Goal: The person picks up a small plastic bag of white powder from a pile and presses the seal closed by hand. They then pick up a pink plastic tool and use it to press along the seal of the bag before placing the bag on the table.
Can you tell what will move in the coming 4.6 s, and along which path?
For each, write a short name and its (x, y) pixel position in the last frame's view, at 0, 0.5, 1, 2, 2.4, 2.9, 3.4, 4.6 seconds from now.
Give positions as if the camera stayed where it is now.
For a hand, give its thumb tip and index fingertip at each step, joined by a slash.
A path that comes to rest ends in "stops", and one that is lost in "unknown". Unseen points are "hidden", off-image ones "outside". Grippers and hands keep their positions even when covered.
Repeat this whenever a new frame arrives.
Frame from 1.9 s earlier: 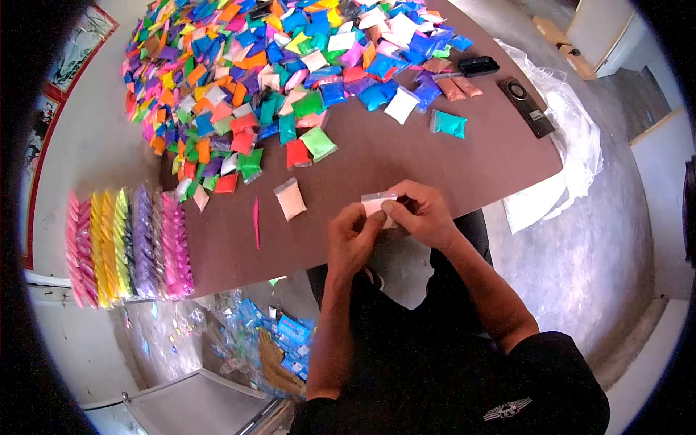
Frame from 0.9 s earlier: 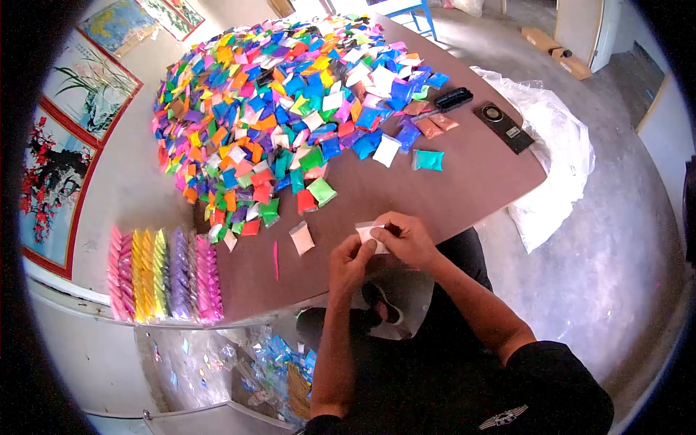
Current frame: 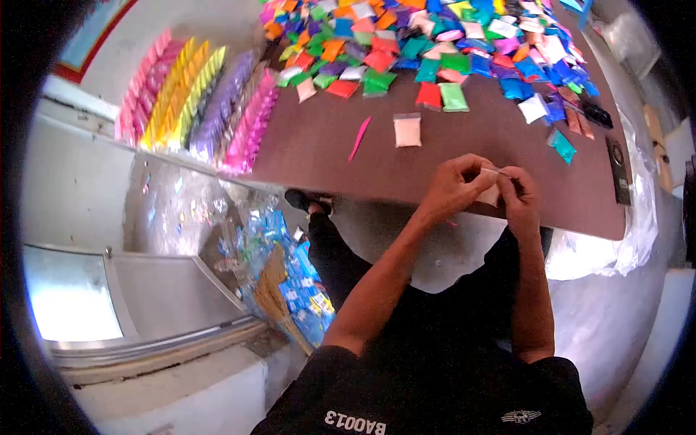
small bag of pale powder: (490, 188) (492, 185) (493, 180) (499, 175) (495, 175) (492, 183) (489, 185) (499, 174)

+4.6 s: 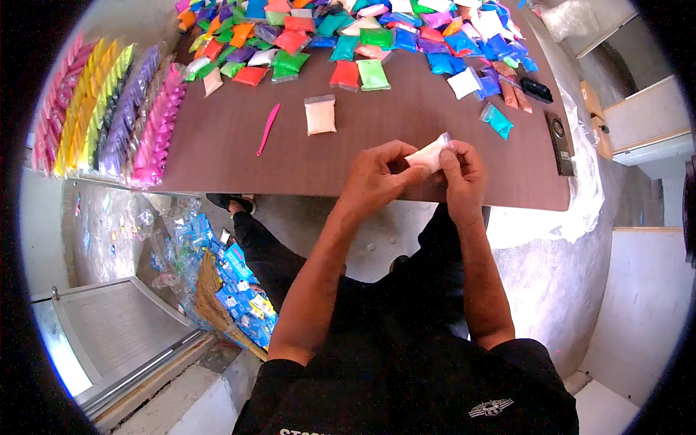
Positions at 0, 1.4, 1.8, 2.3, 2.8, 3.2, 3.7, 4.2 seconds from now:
small bag of pale powder: (428, 156) (417, 166) (419, 171) (420, 164) (422, 159) (426, 158) stops
right hand: (444, 153)/(442, 147) (428, 161)/(429, 154) (431, 164)/(430, 155) (437, 158)/(436, 150) stops

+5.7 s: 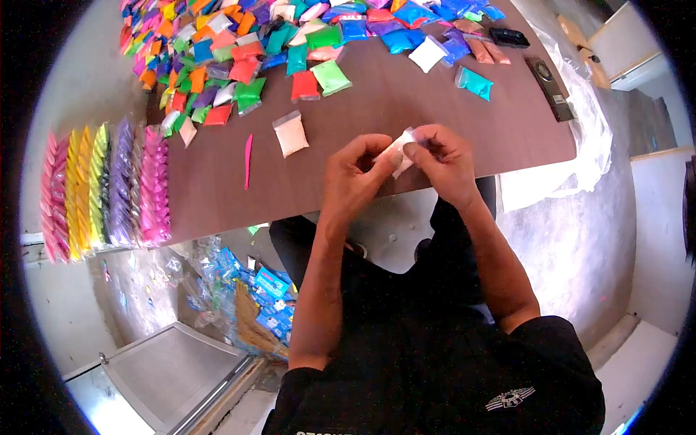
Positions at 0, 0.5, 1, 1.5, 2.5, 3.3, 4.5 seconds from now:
pink plastic tool: (248, 161) (248, 161) (248, 161) (247, 154) (246, 154) (378, 140) (391, 149)
left hand: (393, 153)/(392, 148) (389, 145)/(392, 144) (373, 145)/(372, 140) (238, 162)/(229, 160) (239, 170)/(238, 173) (371, 146)/(366, 144) (381, 154)/(376, 157)
right hand: (409, 148)/(409, 140) (406, 151)/(403, 145) (406, 150)/(400, 145) (401, 172)/(397, 144) (409, 170)/(400, 145) (411, 177)/(403, 156) (407, 174)/(406, 155)

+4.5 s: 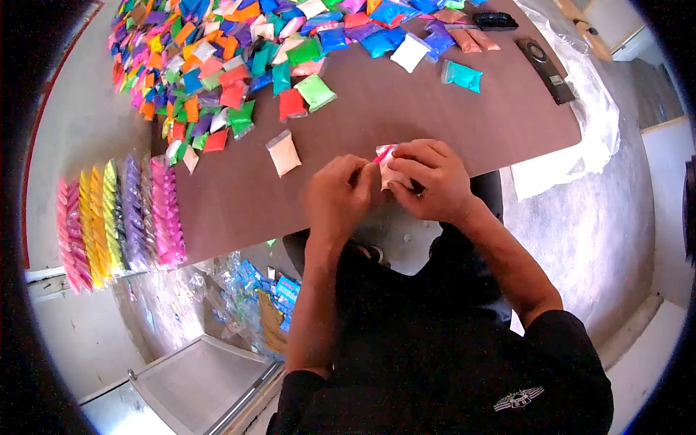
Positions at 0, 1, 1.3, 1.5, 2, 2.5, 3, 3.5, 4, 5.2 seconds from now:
pink plastic tool: (382, 157) (383, 175) (362, 170) (379, 179) (366, 182) (371, 179) (347, 175) (342, 173) (377, 164) (372, 148)
left hand: (368, 166)/(364, 168) (378, 188)/(373, 193) (359, 186)/(355, 190) (376, 195)/(372, 195) (363, 195)/(359, 196) (367, 193)/(363, 197) (345, 188)/(342, 192) (341, 186)/(340, 188) (375, 177)/(371, 177) (367, 160)/(360, 169)
right hand: (397, 183)/(393, 164) (398, 170)/(399, 164) (397, 171)/(401, 166) (401, 168)/(402, 165) (399, 167)/(402, 164) (397, 168)/(397, 155) (405, 170)/(405, 156) (402, 169)/(399, 155) (401, 178)/(396, 162) (399, 179)/(403, 171)

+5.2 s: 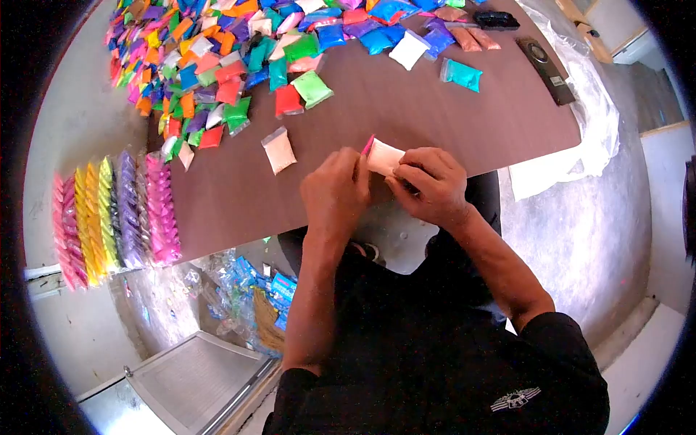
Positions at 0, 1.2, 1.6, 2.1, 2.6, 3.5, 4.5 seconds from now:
small bag of pale powder: (386, 159) (384, 154) (381, 158) (383, 158) (386, 159) (369, 156) (301, 138)
pink plastic tool: (368, 147) (370, 153) (381, 162) (380, 147) (389, 147) (232, 175) (233, 173)
left hand: (362, 159)/(355, 168) (362, 166)/(359, 167) (370, 174)/(366, 176) (370, 155)/(363, 155) (373, 153)/(364, 152) (223, 189)/(222, 193) (216, 195)/(218, 195)
right hand: (395, 178)/(400, 170) (412, 165)/(408, 154) (394, 178)/(396, 166) (395, 177)/(397, 167) (395, 177)/(397, 168) (382, 176)/(380, 165) (303, 156)/(301, 144)

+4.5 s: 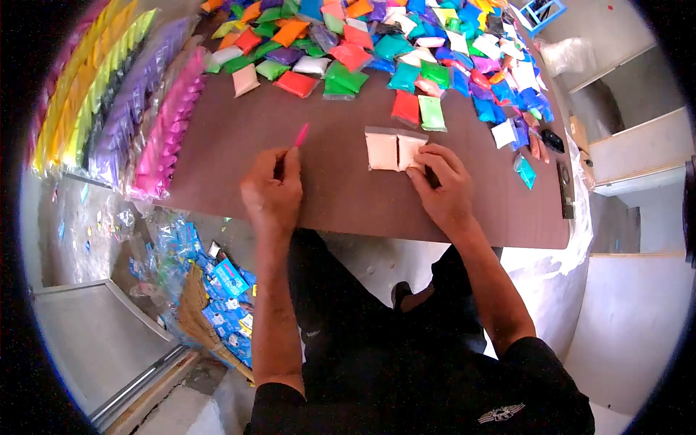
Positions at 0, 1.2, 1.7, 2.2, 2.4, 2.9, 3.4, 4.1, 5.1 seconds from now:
pink plastic tool: (300, 137) (314, 141) (318, 141) (307, 151) (300, 163) stops
small bag of pale powder: (246, 79) (241, 81) (285, 66) (418, 190) (419, 209) (435, 203) (430, 207) (428, 209) (431, 218)
left hand: (293, 151)/(289, 152) (290, 159)/(286, 166) (296, 163)/(292, 166) (328, 173)/(318, 164) (418, 217)/(412, 206) (446, 215)/(439, 214) (444, 217)/(439, 209) (442, 219)/(438, 214) (445, 217)/(439, 215)
right hand: (413, 171)/(420, 160) (252, 95)/(237, 84) (286, 61)/(293, 54) (442, 186)/(434, 177) (443, 208)/(438, 196) (457, 215)/(454, 199) (457, 216)/(455, 196) (451, 223)/(449, 209) (454, 216)/(451, 211)

